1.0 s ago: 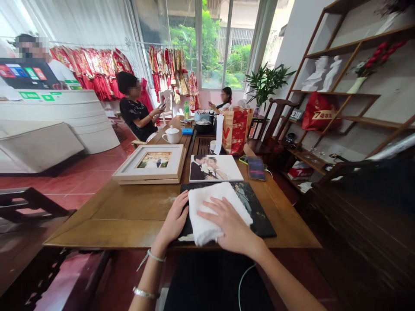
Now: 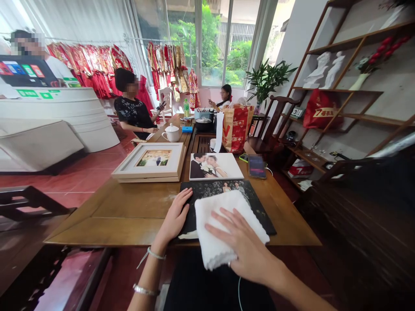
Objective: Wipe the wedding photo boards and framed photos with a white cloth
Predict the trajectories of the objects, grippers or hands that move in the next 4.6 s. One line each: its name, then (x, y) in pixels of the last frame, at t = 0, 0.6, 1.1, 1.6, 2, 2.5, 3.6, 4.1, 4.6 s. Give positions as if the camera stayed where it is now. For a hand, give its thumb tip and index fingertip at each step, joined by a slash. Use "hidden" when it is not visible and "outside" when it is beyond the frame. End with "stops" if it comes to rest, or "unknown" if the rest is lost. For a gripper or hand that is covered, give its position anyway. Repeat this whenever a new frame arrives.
white cloth: (228, 227) (247, 192) (235, 218) (260, 206) (260, 222) (244, 183) (238, 215) (231, 193) (229, 241)
right hand: (234, 252)/(206, 225) (251, 211)/(231, 191) (245, 237)/(221, 216) (264, 221)/(243, 197) (263, 240)/(241, 215) (245, 197)/(230, 182) (239, 241)/(219, 209) (226, 211)/(216, 190) (231, 271)/(208, 231)

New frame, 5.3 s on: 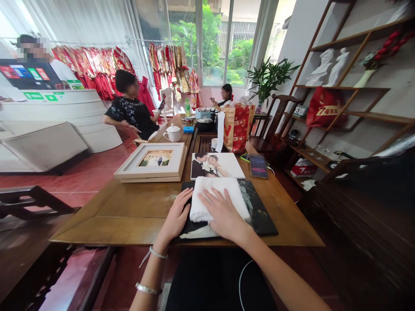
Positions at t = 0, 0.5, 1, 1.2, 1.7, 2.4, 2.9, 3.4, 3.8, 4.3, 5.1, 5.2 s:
white cloth: (219, 199) (229, 222) (196, 182) (200, 182) (218, 205) (248, 186) (220, 231) (245, 187) (250, 199) (238, 206) (246, 219) (251, 204)
right hand: (211, 221)/(197, 196) (228, 247)/(206, 218) (193, 192)/(184, 186) (198, 191)/(188, 187) (215, 228)/(197, 203) (241, 199)/(229, 184) (222, 261)/(196, 230) (247, 201)/(229, 187) (256, 218)/(232, 197) (243, 224)/(219, 203) (259, 244)/(226, 218) (258, 225)/(231, 203)

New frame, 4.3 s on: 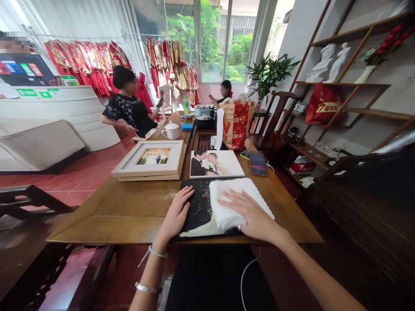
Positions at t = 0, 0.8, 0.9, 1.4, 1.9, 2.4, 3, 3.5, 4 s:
white cloth: (238, 204) (246, 217) (251, 202) (222, 200) (249, 199) (206, 229) (262, 223) (269, 224) (266, 229)
dark wedding photo board: (224, 206) (224, 206) (224, 206) (224, 206) (224, 206) (224, 204) (209, 222) (162, 209) (239, 184)
left hand: (189, 202)/(196, 191) (188, 202)/(195, 190) (188, 202)/(195, 190) (188, 202)/(194, 189) (189, 201)/(194, 189) (175, 191)/(170, 183) (177, 204)/(171, 198) (116, 187)/(118, 176) (201, 158)/(202, 164)
right hand: (243, 223)/(219, 201) (259, 242)/(226, 217) (258, 223)/(231, 201) (225, 223)/(203, 200) (257, 221)/(230, 199) (217, 258)/(185, 237) (282, 245)/(248, 228) (267, 218)/(250, 193) (275, 195)/(275, 188)

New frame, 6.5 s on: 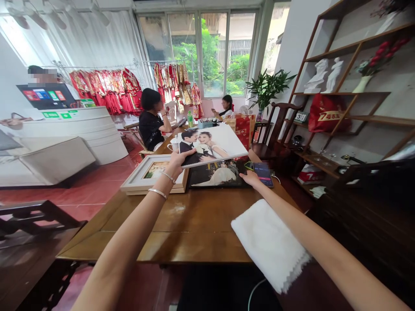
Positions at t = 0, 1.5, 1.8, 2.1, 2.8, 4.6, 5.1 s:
white cloth: (271, 244) (271, 244) (271, 244) (271, 244) (273, 243) (280, 228) (278, 227)
white wedding photo board: (211, 144) (222, 170) (223, 170) stops
white framed wedding photo with golden picture: (158, 171) (158, 171) (158, 171) (158, 171) (164, 171) (170, 167) (220, 217)
left hand: (198, 150)/(191, 149) (208, 170)/(202, 170) (208, 170)/(202, 172) (208, 171)/(201, 172) (153, 172)/(150, 173) (129, 190)/(136, 191) (182, 231)/(177, 234)

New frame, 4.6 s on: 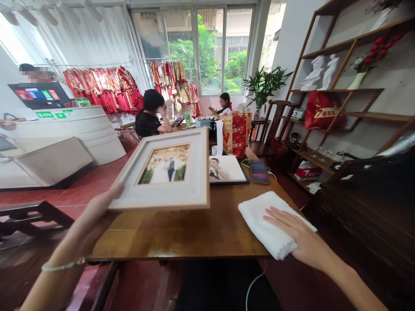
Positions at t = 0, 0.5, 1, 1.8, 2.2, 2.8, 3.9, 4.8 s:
white cloth: (274, 223) (271, 221) (268, 220) (266, 211) (266, 211) (266, 213) (265, 187) (251, 206)
white framed wedding photo with golden picture: (164, 165) (211, 212) (224, 219) (228, 216) stops
left hand: (126, 189)/(133, 190) (178, 227)/(174, 231) (193, 239)/(186, 246) (202, 221)/(202, 205) (201, 220)/(205, 206) (194, 226)/(205, 205) (199, 222)/(204, 207) (199, 222)/(207, 209)

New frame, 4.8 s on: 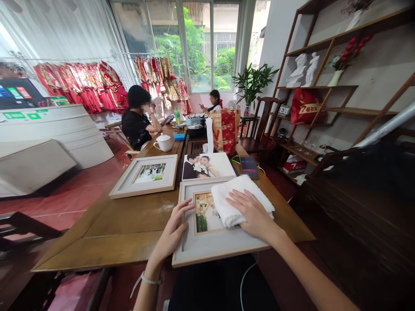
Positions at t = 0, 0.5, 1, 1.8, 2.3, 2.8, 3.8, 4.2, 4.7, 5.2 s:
white cloth: (241, 200) (242, 201) (227, 246) (210, 226) (237, 215) (200, 189) (220, 252) (244, 190) (224, 251) (244, 185)
left hand: (189, 221)/(196, 207) (190, 222)/(196, 207) (188, 220)/(192, 200) (181, 213)/(184, 197) (185, 216)/(187, 198) (183, 215)/(184, 201) (184, 215)/(189, 203) (183, 228)/(195, 205) (186, 216)/(192, 202) (188, 219)/(190, 200)
right hand: (245, 222)/(225, 201) (247, 221)/(227, 199) (249, 266)/(211, 242) (214, 249)/(192, 221) (251, 236)/(218, 217) (205, 197)/(184, 191) (230, 280)/(195, 256) (242, 205)/(229, 188) (248, 275)/(208, 252) (246, 199)/(229, 184)

